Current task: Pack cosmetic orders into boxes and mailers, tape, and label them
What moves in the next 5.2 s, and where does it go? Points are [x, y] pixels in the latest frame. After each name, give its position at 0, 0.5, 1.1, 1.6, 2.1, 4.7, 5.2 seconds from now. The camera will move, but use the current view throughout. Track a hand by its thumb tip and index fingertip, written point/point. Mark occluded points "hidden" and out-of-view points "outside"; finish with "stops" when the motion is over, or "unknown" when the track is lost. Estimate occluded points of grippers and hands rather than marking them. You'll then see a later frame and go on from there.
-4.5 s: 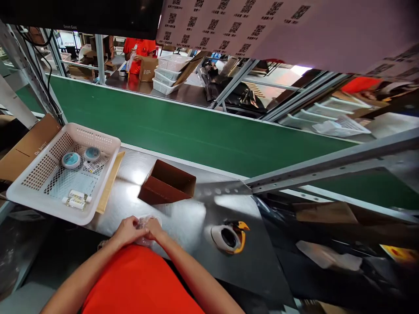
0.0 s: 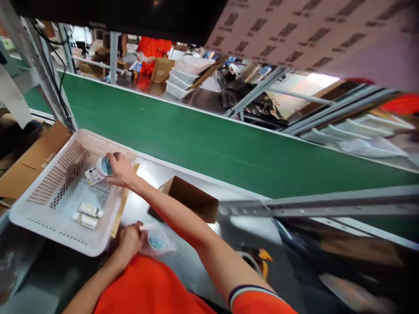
round white jar with blue lid: [107, 165] [160, 246] [164, 250] [166, 250] [159, 252] hidden hidden
clear plastic bag: [158, 241] [150, 255] [155, 259] [155, 255] [155, 251] [174, 222] [185, 227]
small brown cardboard box: [190, 200] [190, 200] [190, 200] [190, 200] [190, 200] [190, 200] [197, 231]
left hand: [144, 233]/[143, 227] [147, 229]/[148, 231] [150, 246]/[152, 236] [149, 236]/[146, 235] [146, 237]/[147, 238] [172, 212]/[173, 207] [109, 231]/[121, 219]
right hand: [108, 179]/[108, 159] [158, 262]/[156, 230] [164, 255]/[158, 247] [173, 258]/[159, 243] [156, 267]/[155, 261] unknown

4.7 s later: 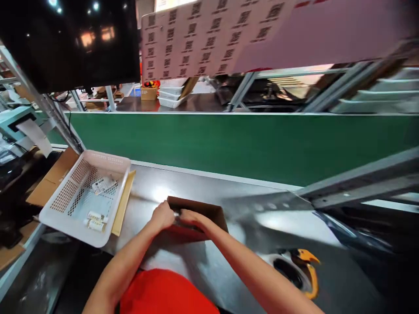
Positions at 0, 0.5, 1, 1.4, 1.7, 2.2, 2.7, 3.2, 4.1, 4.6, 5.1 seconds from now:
small brown cardboard box: [195, 220] [201, 223] [201, 220] [201, 220] [198, 222] [192, 230] [200, 229] [187, 225] [200, 251] [187, 242] hidden
pair of small white bottles: [96, 221] [99, 223] [152, 213] [197, 205] [211, 226] [212, 237] hidden hidden hidden hidden hidden
yellow tape dispenser with tape roll: [293, 271] [293, 271] [293, 271] [293, 271] [293, 271] [293, 271] [293, 271] [293, 271] [209, 248] [220, 256] [220, 256]
left hand: [172, 209]/[174, 204] [109, 221]/[119, 212] unknown

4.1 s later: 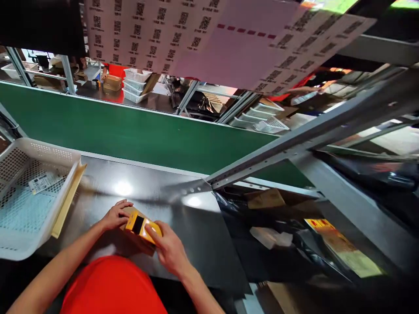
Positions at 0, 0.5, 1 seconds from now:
small brown cardboard box: [136, 232] [125, 228] hidden
left hand: [129, 219]/[132, 219] [133, 216]/[139, 224] unknown

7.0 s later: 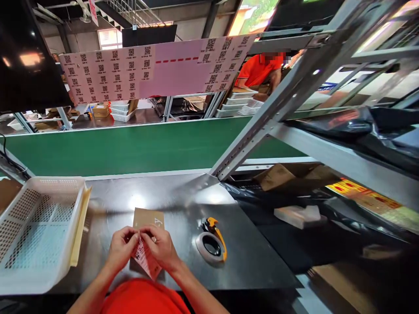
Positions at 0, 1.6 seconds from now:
white printed shipping label: [145, 256] [146, 247]
right hand: [142, 232]/[139, 234] [159, 240]/[159, 243]

